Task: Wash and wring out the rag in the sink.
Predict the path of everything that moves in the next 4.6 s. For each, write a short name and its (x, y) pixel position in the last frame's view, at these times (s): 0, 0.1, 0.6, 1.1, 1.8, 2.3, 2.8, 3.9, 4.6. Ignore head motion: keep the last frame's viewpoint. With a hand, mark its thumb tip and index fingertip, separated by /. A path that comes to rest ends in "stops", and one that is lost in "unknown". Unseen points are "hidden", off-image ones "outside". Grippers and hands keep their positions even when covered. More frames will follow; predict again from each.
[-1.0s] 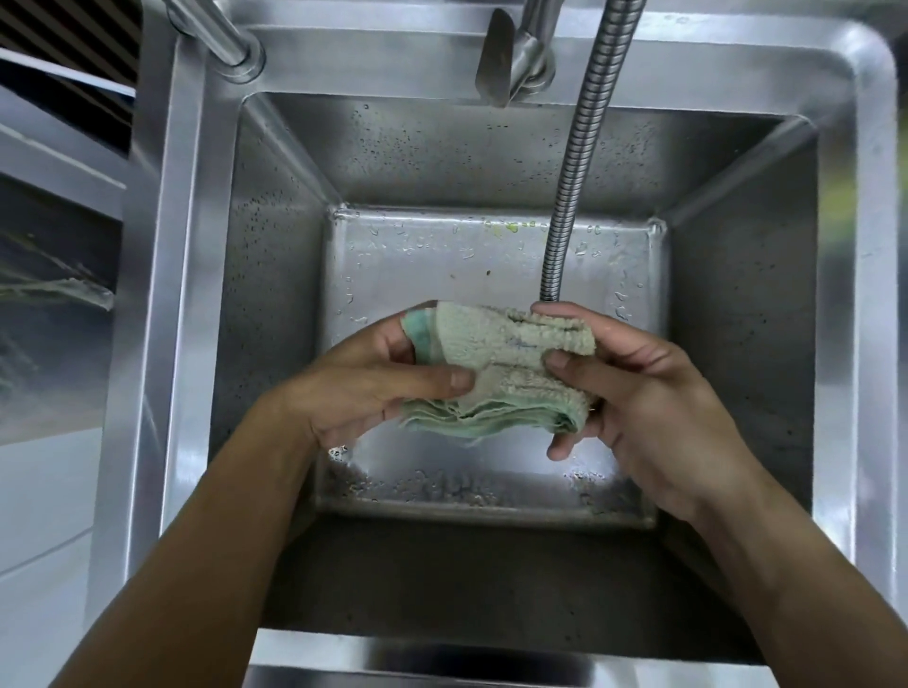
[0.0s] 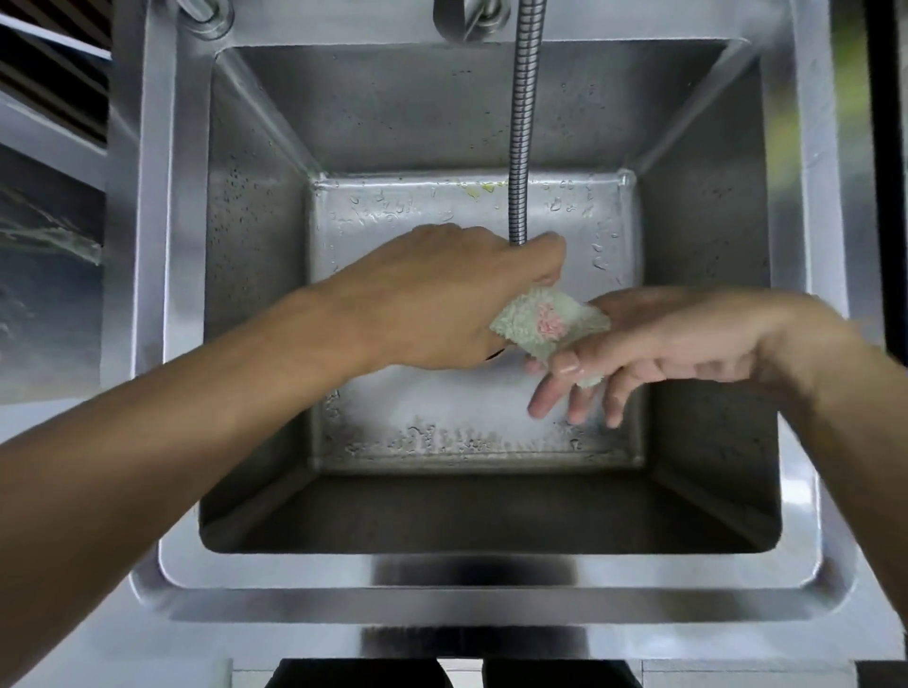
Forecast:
pale green rag: (539, 323) (545, 342) (501, 346) (487, 388) (503, 386) (505, 390) (517, 382) (502, 403) (516, 396)
left hand: (510, 334)/(542, 287) (531, 319)/(561, 281) (485, 363)/(472, 361) (468, 427)/(467, 408) (490, 400)/(482, 378) (504, 440)/(486, 423) (490, 386)/(509, 336) (494, 443)/(476, 431) (511, 416)/(510, 405)
right hand: (563, 389)/(529, 381) (548, 375)/(496, 387) (513, 342)/(500, 321) (481, 426)/(487, 375) (515, 385)/(517, 385) (513, 385)/(515, 381) (515, 425)/(500, 423) (515, 405)/(523, 406) (535, 420)/(521, 377)

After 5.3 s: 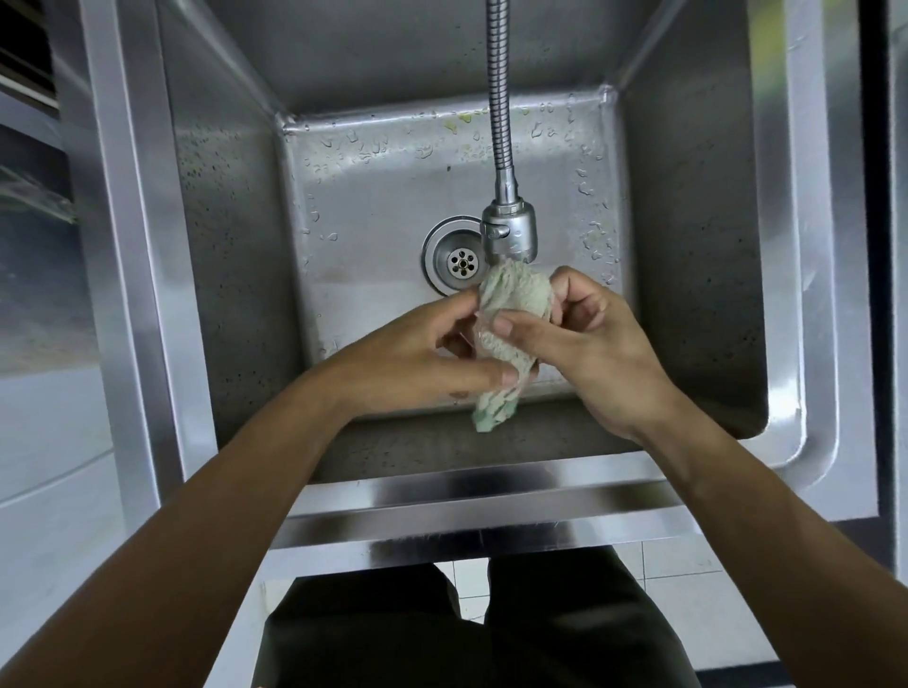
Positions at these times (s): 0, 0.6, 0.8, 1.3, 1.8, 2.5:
pale green rag: (508, 338) (518, 313) (517, 310) (535, 332) outside outside
left hand: (512, 379)/(521, 302) (497, 289)/(503, 268) (488, 265)/(497, 230) (512, 352)/(533, 256) outside outside
right hand: (505, 330)/(531, 328) (549, 276)/(568, 228) (568, 270)/(552, 270) (552, 354)/(556, 268) outside outside

